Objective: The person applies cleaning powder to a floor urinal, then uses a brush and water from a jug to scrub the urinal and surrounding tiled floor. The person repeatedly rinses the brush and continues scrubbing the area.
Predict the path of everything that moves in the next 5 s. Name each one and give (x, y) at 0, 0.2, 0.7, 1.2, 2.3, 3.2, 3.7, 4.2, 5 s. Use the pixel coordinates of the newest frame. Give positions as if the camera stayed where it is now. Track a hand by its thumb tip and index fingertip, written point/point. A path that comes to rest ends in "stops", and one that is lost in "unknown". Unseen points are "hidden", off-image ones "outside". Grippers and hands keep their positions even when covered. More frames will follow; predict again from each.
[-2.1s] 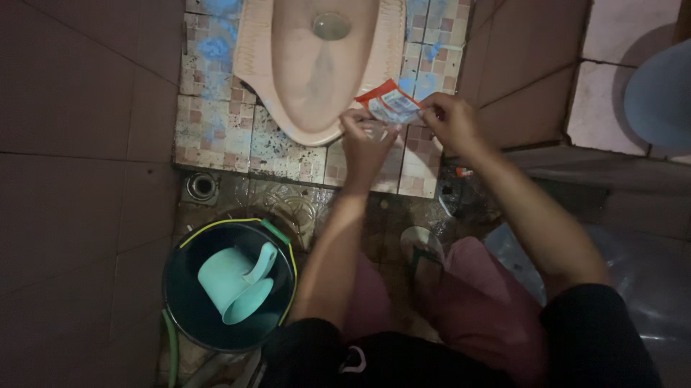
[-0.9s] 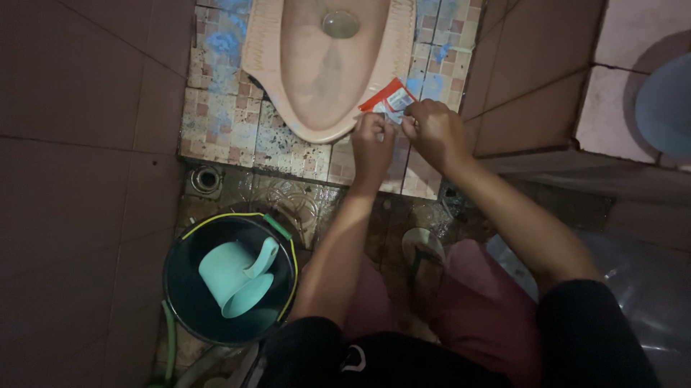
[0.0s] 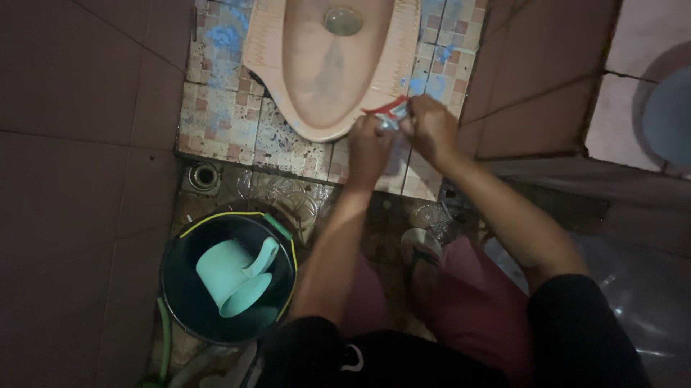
red and clear powder sachet: (389, 112) (389, 112) (389, 122) (380, 117) (404, 114) outside outside (252, 2) (248, 146)
left hand: (390, 133)/(380, 129) (379, 132)/(371, 136) (371, 128)/(364, 131) (364, 126)/(358, 129) (370, 135)/(366, 120) (258, 23)/(248, 14) outside (228, 36)/(216, 25) (232, 166)/(221, 160)
right hand: (406, 116)/(413, 112) (420, 116)/(427, 113) (424, 119)/(426, 121) (411, 118)/(413, 116) (433, 111)/(439, 96) outside outside outside (276, 137)/(269, 131)

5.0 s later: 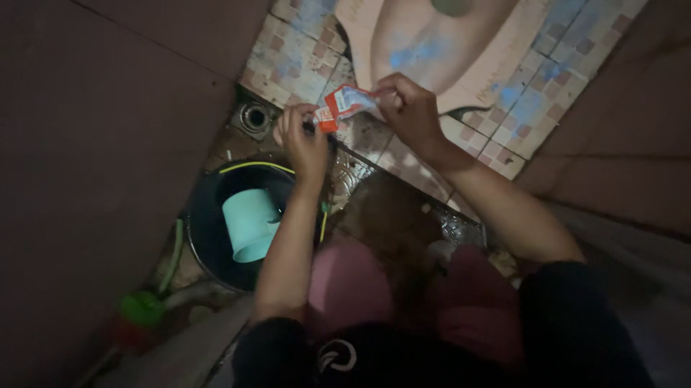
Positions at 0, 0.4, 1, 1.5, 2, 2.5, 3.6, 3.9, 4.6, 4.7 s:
red and clear powder sachet: (347, 105) (370, 136) (426, 159) (409, 152) (406, 148) (415, 132) (432, 135) (427, 131) stops
left hand: (321, 119)/(313, 110) (345, 142)/(339, 130) (398, 157)/(403, 146) (387, 145)/(393, 136) (386, 145)/(389, 134) (394, 139)/(389, 130) (408, 136)/(406, 128) (405, 139)/(403, 135) (397, 135)/(394, 130) (400, 135)/(399, 133)
right hand: (381, 105)/(376, 95) (407, 128)/(405, 118) (453, 161)/(457, 153) (425, 159)/(432, 148) (421, 159)/(426, 138) (438, 139)/(439, 131) (449, 138)/(457, 126) (452, 139)/(458, 116) (446, 136)/(443, 126) (447, 136)/(446, 129)

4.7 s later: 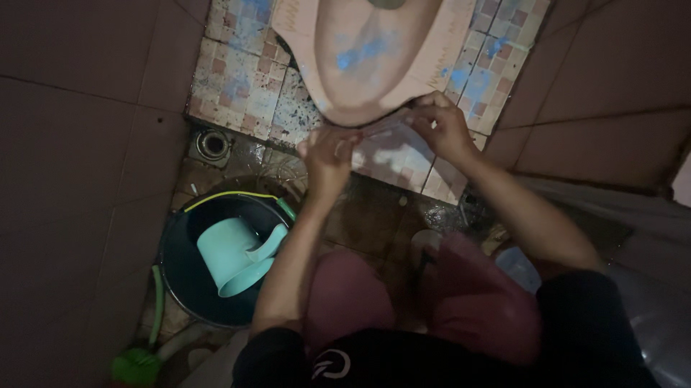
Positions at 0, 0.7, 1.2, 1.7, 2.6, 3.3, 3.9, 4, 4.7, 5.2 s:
red and clear powder sachet: (382, 127) (408, 121) (571, 210) outside hidden outside stops
purple scrub brush: hidden hidden hidden (672, 373) (572, 279) (621, 306) outside outside (391, 59) (411, 62)
left hand: (357, 137)/(356, 134) (372, 139)/(374, 132) (442, 156)/(448, 132) (690, 296)/outside outside outside outside (679, 165)/outside (389, 117)/(401, 116) (423, 111)/(424, 113)
right hand: (406, 128)/(404, 120) (415, 131)/(413, 124) (537, 216)/(540, 208) outside (590, 294)/(608, 303) (607, 340)/(620, 344) outside outside (435, 97)/(435, 98) outside

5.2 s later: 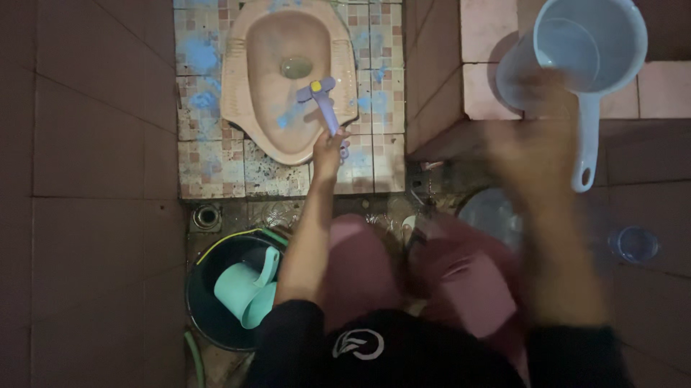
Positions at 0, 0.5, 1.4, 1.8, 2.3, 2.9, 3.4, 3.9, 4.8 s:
purple scrub brush: (326, 109) (335, 106) (332, 110) (330, 112) (341, 109) (298, 117) (156, 225) (147, 211) (304, 131)
blue water dipper: (581, 45) (546, 48) (339, 75) (562, 35) (615, 54) (545, 85) stops
mint green water dipper: (244, 292) (244, 292) (244, 292) (244, 292) (244, 292) (244, 292) (244, 292) (229, 294) (320, 71)
left hand: (342, 131)/(345, 133) (349, 132)/(351, 127) (337, 109)/(341, 110) (341, 125)/(340, 121) (348, 127)/(350, 128) (292, 148)/(300, 145) (162, 261)/(170, 257) (146, 248)/(160, 244) (297, 153)/(306, 156)
right hand: (492, 123)/(515, 100) (535, 138)/(531, 125) (397, 135)/(394, 125) (531, 114)/(545, 94) (602, 122)/(584, 120) (370, 186)/(372, 172) (252, 300)/(252, 292) (250, 304)/(257, 292) (344, 121)/(349, 104)

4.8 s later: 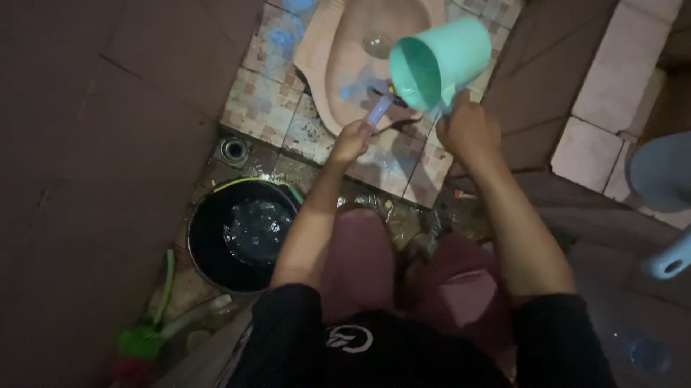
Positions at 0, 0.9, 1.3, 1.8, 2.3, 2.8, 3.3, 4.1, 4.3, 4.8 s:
purple scrub brush: (380, 109) (370, 100) (365, 90) (358, 75) (406, 88) (406, 110) (418, 156) (394, 181) (384, 180) (359, 176)
mint green water dipper: (438, 63) (411, 62) (408, 57) (499, 67) (638, 115) (623, 121) stops
left hand: (368, 125)/(374, 133) (375, 106)/(372, 102) (376, 91)/(378, 95) (361, 102)/(359, 100) (400, 119)/(401, 113) (390, 131)/(404, 138) (385, 153)/(384, 163) (356, 134)/(357, 136) stops
right hand: (445, 119)/(458, 106) (426, 118)/(437, 104) (431, 108)/(445, 90) (512, 120)/(518, 113) (679, 127)/outside (531, 127)/(541, 128) (419, 174)/(421, 176) (402, 189)/(399, 187) (363, 183)/(363, 175) (369, 183)/(373, 181)

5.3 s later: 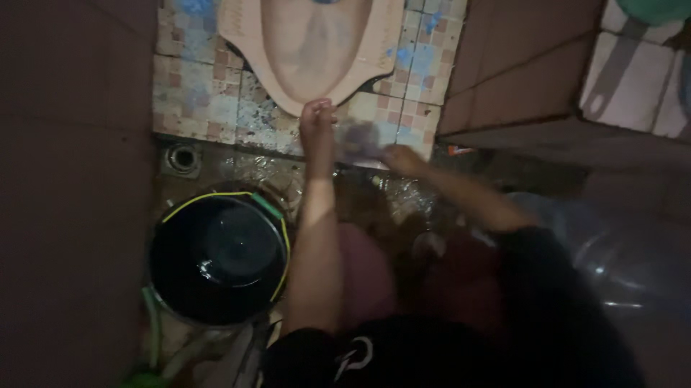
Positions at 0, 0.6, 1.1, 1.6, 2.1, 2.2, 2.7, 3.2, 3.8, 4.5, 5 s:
purple scrub brush: (365, 154) (388, 155) (425, 165) (422, 164) (348, 159) (386, 155) (345, 155) (397, 120) (421, 111) (435, 86) (429, 101)
left hand: (324, 107)/(326, 103) (341, 106)/(343, 103) (336, 110)/(337, 105) (339, 107)/(343, 105) (339, 109)/(340, 107) (335, 107)/(337, 104) (335, 112)/(337, 108) (338, 106)/(342, 104) (367, 101)/(371, 100) (355, 104)/(358, 102) (356, 100)/(360, 98)
right hand: (377, 164)/(375, 155) (397, 159)/(403, 161) (424, 171)/(431, 178) (426, 164)/(431, 168) (352, 166)/(356, 158) (390, 164)/(395, 160) (354, 160)/(357, 158) (404, 127)/(412, 142) (420, 124)/(414, 127) (434, 101)/(422, 105) (425, 111)/(418, 120)

